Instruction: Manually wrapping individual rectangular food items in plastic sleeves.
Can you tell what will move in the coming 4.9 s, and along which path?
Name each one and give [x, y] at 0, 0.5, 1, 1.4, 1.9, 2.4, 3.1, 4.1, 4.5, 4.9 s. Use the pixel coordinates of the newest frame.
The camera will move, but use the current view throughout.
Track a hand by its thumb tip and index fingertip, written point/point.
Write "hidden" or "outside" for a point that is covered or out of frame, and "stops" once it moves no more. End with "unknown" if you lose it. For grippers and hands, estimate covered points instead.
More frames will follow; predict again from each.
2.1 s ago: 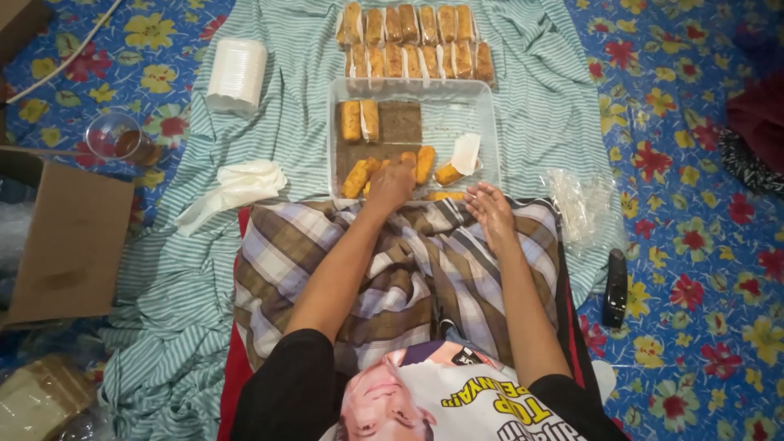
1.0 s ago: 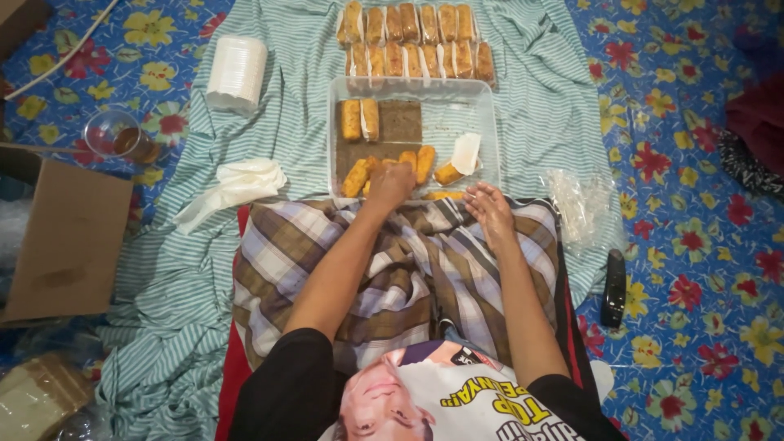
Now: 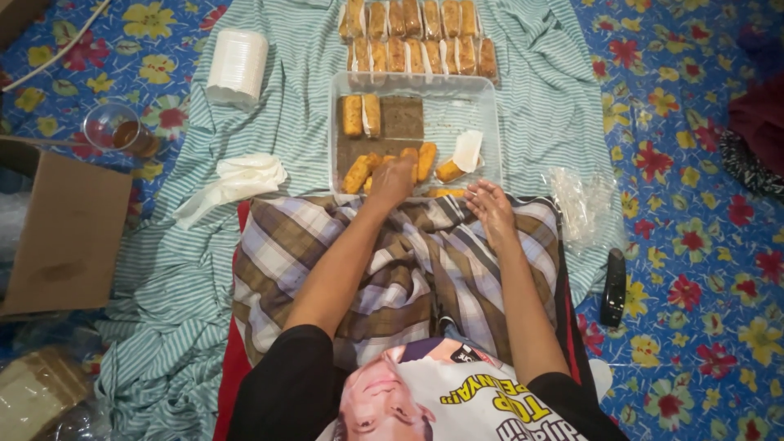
left hand: [413, 174]/[412, 166] [410, 171]/[409, 171] [415, 167]/[413, 160] [416, 171]/[411, 162] [418, 172]/[414, 160] [417, 171]/[417, 152] [407, 126]/[393, 103] [438, 181]/[446, 127] [409, 140]/[388, 118] [385, 139]/[431, 137]
right hand: [480, 190]/[481, 181] [481, 190]/[483, 180] [480, 187]/[480, 179] [479, 188]/[480, 180] [479, 188]/[481, 180] [479, 186]/[482, 178] [445, 136]/[409, 128] [434, 151]/[445, 127] [470, 120]/[440, 87] [395, 200]/[397, 152]

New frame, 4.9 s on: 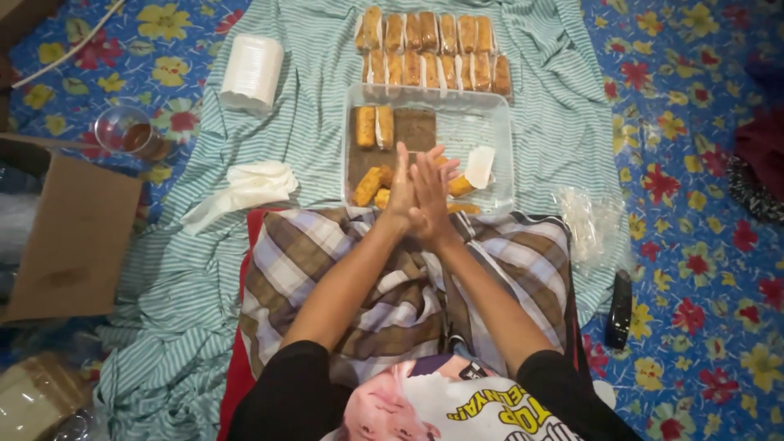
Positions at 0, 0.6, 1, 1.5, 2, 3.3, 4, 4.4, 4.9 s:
left hand: [397, 147]/[443, 147] [431, 163]/[429, 137] [417, 183]/[410, 184] [413, 191]/[410, 186] [410, 193]/[404, 186] [409, 201]/[405, 197] stops
right hand: [406, 211]/[410, 162] [415, 233]/[431, 191] [414, 232]/[426, 195] stops

